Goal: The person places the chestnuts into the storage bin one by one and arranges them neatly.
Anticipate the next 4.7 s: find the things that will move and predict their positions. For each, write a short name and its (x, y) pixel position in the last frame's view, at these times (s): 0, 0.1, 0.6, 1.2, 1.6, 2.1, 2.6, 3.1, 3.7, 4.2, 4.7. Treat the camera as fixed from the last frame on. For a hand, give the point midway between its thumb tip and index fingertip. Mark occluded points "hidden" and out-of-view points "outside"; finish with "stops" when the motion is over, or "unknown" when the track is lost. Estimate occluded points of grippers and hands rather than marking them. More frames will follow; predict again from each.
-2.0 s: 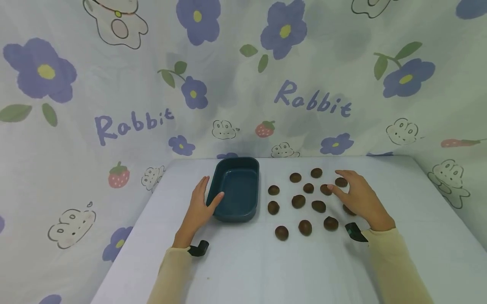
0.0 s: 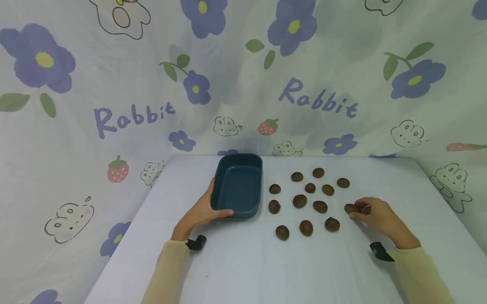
brown chestnut: (352, 209) (351, 209) (350, 207) (349, 207) (345, 204) (339, 198) (316, 190) (289, 183) (261, 181) (243, 186) (234, 195)
right hand: (347, 212) (347, 212) (346, 212) (344, 211) (342, 208) (335, 201) (311, 192) (284, 184) (254, 182) (235, 187) (226, 195)

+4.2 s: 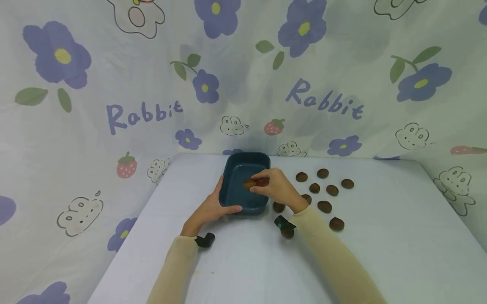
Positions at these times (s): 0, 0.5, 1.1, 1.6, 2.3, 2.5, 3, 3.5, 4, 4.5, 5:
brown chestnut: (250, 184) (241, 192) (238, 196) (235, 200) (234, 201) stops
right hand: (242, 185) (233, 193) (230, 199) (225, 203) (224, 205) (222, 206) (221, 201) (245, 182) (303, 173) (343, 168) (350, 176)

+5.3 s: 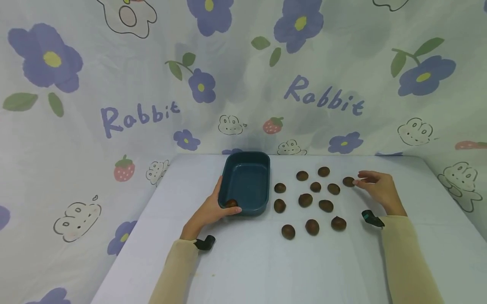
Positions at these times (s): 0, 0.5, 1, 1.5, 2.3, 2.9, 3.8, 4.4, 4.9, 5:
brown chestnut: (348, 182) (349, 181) (349, 181) (349, 181) (346, 174) (329, 174) (300, 179) (273, 178) (255, 181) (252, 181)
right hand: (350, 178) (346, 181) (344, 182) (344, 182) (340, 175) (323, 175) (294, 181) (267, 179) (247, 182) (243, 182)

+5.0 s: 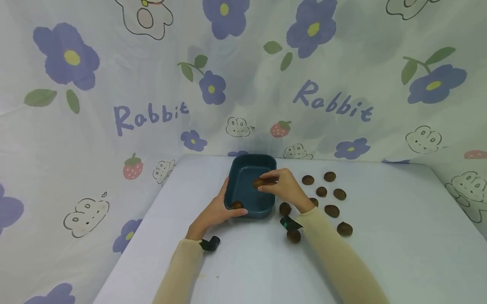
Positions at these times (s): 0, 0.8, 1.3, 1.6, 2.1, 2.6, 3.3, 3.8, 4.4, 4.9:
brown chestnut: (259, 183) (249, 191) (247, 194) (246, 196) (243, 198) stops
right hand: (251, 184) (240, 193) (238, 196) (237, 198) (234, 199) (232, 198) (233, 195) (253, 175) (313, 167) (335, 168)

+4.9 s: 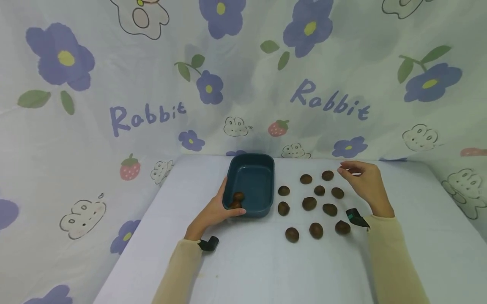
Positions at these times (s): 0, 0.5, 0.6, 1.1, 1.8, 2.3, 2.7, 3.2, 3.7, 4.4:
brown chestnut: (338, 193) (338, 193) (338, 193) (338, 193) (338, 192) (337, 191) (337, 191) (337, 187) (332, 185) (324, 184)
right hand: (333, 167) (337, 173) (337, 174) (338, 183) (333, 191) (332, 193) (332, 193) (331, 189) (326, 186) (318, 185)

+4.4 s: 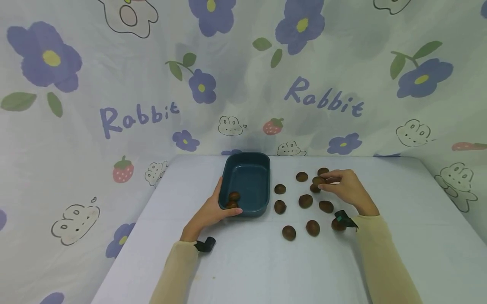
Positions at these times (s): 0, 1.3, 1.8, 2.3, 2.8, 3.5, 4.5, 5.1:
brown chestnut: (319, 182) (281, 180) (263, 184) (251, 190) (247, 197) (246, 203) stops
right hand: (313, 182) (276, 181) (256, 185) (243, 191) (239, 199) (237, 206) (235, 208) (245, 192)

